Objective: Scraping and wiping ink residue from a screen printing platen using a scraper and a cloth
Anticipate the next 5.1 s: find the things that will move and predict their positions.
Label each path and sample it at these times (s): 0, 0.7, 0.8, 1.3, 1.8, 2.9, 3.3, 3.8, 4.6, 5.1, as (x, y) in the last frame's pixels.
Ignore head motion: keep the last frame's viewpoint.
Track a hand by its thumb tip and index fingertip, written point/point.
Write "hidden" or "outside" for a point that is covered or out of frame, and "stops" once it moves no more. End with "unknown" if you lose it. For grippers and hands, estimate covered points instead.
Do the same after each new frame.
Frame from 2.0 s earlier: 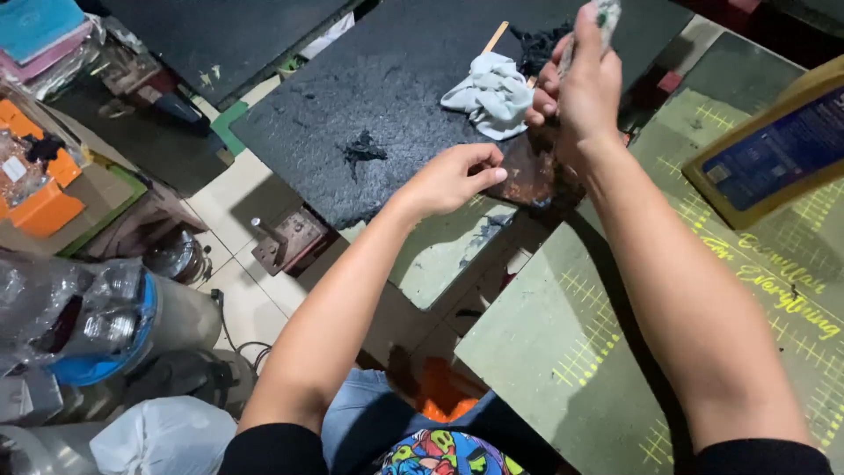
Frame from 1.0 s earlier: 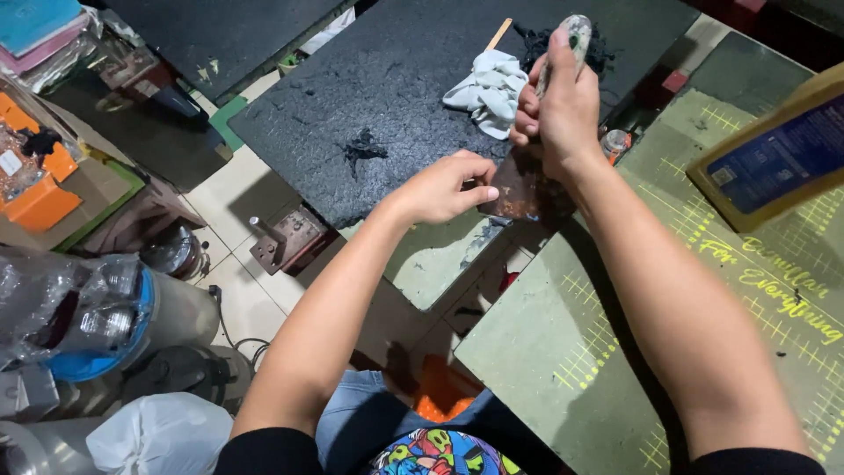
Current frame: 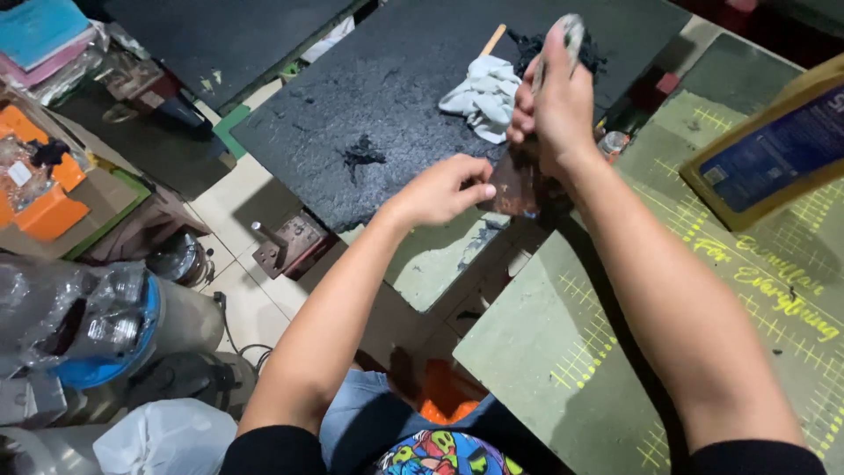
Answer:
rusty metal scraper: (534, 119) (532, 133) (528, 134) (531, 140) (534, 137) (550, 141) (523, 150) (572, 114) (582, 268) (569, 280)
left hand: (492, 188)/(476, 193) (488, 203)/(469, 200) (490, 208)/(471, 204) (490, 211)/(471, 210) (490, 207)/(477, 207) (488, 201)/(481, 204) (482, 224)/(463, 219) (488, 160)/(492, 172) (470, 242)/(472, 239) (387, 173)/(373, 129)
right hand: (557, 28)/(530, 77) (549, 44)/(525, 93) (546, 46)/(520, 97) (553, 51)/(529, 98) (558, 46)/(530, 94) (595, 52)/(551, 92) (549, 65)/(518, 111) (644, 5)/(590, 46) (580, 314)/(573, 252) (567, 335)/(548, 277)

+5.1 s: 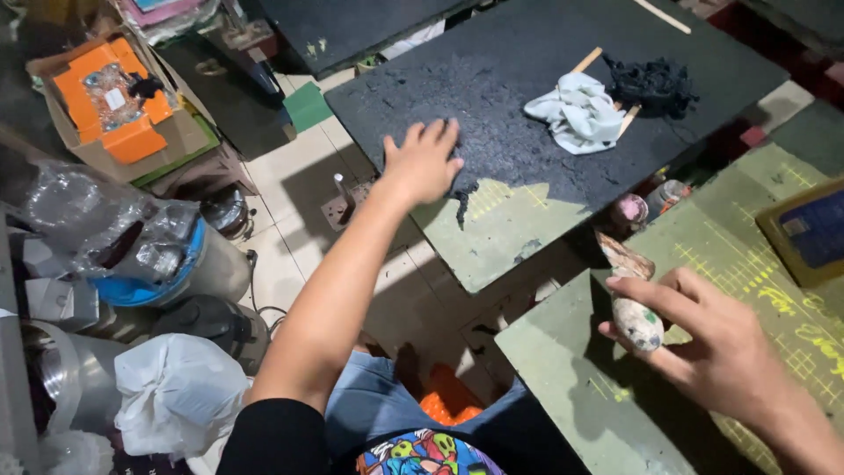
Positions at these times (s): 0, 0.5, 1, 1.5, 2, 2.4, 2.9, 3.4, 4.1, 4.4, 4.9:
rusty metal scraper: (629, 293) (717, 218) (713, 224) (697, 215) (728, 213) (752, 242) (747, 227) (662, 186) (606, 237) (645, 203) (670, 204)
small clump of black ink residue: (447, 136) (453, 132) (458, 128) (446, 130) (442, 110) (675, 51) hidden hidden hidden hidden hidden
left hand: (462, 162)/(456, 120) (455, 151)/(454, 108) (453, 135)/(452, 122) (436, 122)/(447, 112) (421, 113)/(430, 115) (674, 65)/(662, 59) (642, 107)/(597, 30) (458, 132)/(465, 136) (447, 186)/(454, 198) (446, 116)/(453, 121) (445, 150)/(443, 157)
right hand: (615, 347)/(609, 286) (770, 184)/(738, 180) (766, 181)/(734, 183) (750, 179)/(728, 160) (787, 182)/(771, 172) (795, 221)/(775, 208) (791, 206)/(767, 198) (702, 205)/(693, 168) (640, 265)/(646, 227) (722, 181)/(709, 164) (749, 184)/(733, 169)

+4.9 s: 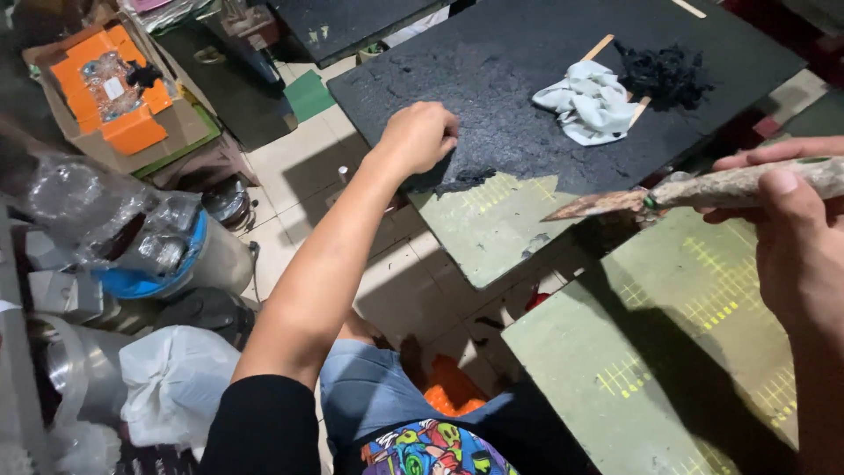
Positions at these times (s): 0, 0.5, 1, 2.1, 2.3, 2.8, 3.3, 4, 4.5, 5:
rusty metal scraper: (686, 193) (782, 230) (737, 190) (540, 150) (529, 145) (510, 150) (498, 151) (496, 163) (497, 164) (514, 130)
left hand: (451, 137)/(449, 145) (668, 57)/(668, 60) (610, 57)/(617, 34) (525, 211)/(486, 215) (522, 213)/(489, 221) (507, 220)/(492, 225) (505, 224)/(476, 236) (503, 232)/(484, 249) (506, 227)/(492, 242) (512, 202)/(503, 216)
right hand: (772, 172)/(754, 156) outside/(835, 200) (789, 177)/(793, 158) (534, 85)/(527, 59) (523, 70)/(511, 75) (500, 82)/(489, 81) (464, 95)/(470, 100) (458, 131)/(469, 115) (467, 135)/(476, 120) (488, 84)/(497, 72)

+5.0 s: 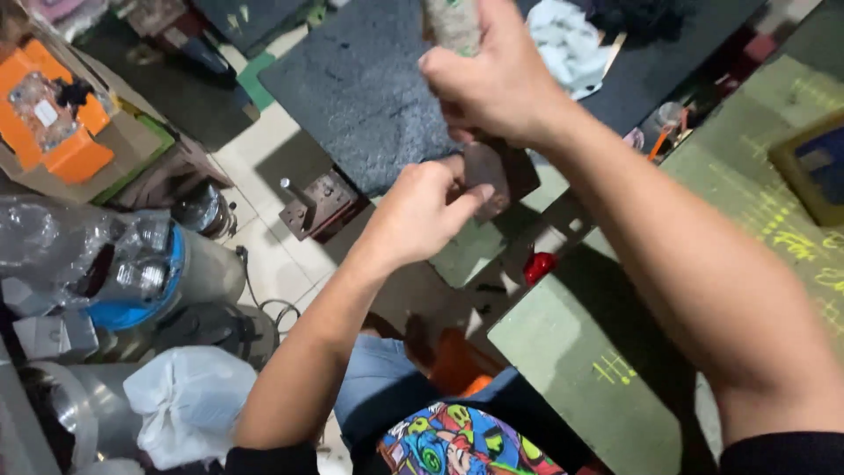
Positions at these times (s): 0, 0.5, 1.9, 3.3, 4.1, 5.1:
rusty metal scraper: (471, 108) (482, 136) (491, 132) (481, 152) (650, 244) (653, 265)
left hand: (484, 190)/(477, 205) (496, 214)/(494, 224) (509, 202)/(490, 219) (507, 222)/(491, 233) (492, 241)/(503, 257) (515, 225)/(519, 242)
right hand: (431, 60)/(438, 43) (444, 107)/(456, 86) (456, 102)/(453, 70) (446, 132)/(445, 107) (669, 277)/(667, 205) (685, 320)/(694, 272)

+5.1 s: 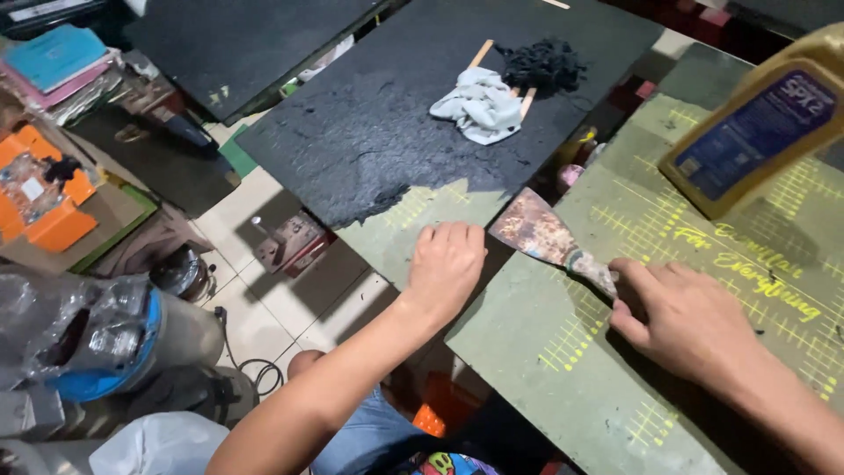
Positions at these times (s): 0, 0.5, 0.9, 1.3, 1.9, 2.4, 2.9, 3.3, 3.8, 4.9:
left hand: (464, 242)/(468, 255) (431, 261)/(448, 272) (410, 204)/(411, 206) (366, 192)/(392, 197) (293, 138)/(399, 140) (278, 215)/(389, 164) (259, 207)/(374, 186) (197, 207)/(274, 127) (222, 236)/(271, 191) (571, 306)/(576, 260)
right hand: (614, 309)/(617, 268) (617, 308)/(618, 282) (616, 310)/(614, 277) (619, 306)/(614, 271) (554, 233)/(548, 235) (417, 203)/(414, 182) (379, 193)/(369, 195) (378, 204)/(370, 208) (396, 221)/(395, 212) (591, 302)/(587, 264)

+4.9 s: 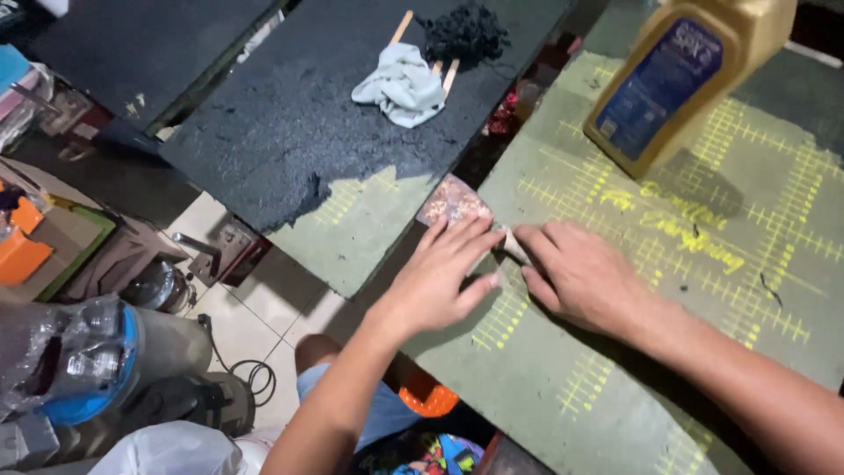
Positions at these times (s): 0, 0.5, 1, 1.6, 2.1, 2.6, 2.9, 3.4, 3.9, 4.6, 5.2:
rusty metal scraper: (501, 237) (501, 239) (511, 244) (713, 337) outside (843, 307) (835, 278) (838, 259) outside stops
white cloth rag: (400, 84) (400, 84) (400, 84) (400, 84) (400, 84) (400, 84) (400, 84) (400, 84) (400, 84) (545, 250) (458, 216)
gold plastic bottle with blue label: (679, 82) (679, 82) (679, 82) (679, 82) (679, 82) (679, 82) (679, 82) (679, 82) (679, 82) (661, 98) (733, 161)
left hand: (500, 282)/(503, 235) (500, 287)/(499, 233) (498, 274)/(498, 235) (459, 358)/(466, 336) (497, 342)/(456, 293) (467, 325)/(446, 290) (460, 323)/(431, 284) (493, 296)/(462, 255) (462, 142)/(439, 120) (645, 282)/(638, 260) (514, 267)/(463, 224)
right hand: (525, 274)/(519, 237) (526, 281)/(521, 243) (524, 273)/(518, 238) (677, 295)/(659, 253) outside (839, 288)/(811, 240) outside/(818, 219) outside/(815, 210) (760, 245)/(811, 157) (688, 135)/(758, 67) (784, 240)/(778, 156)

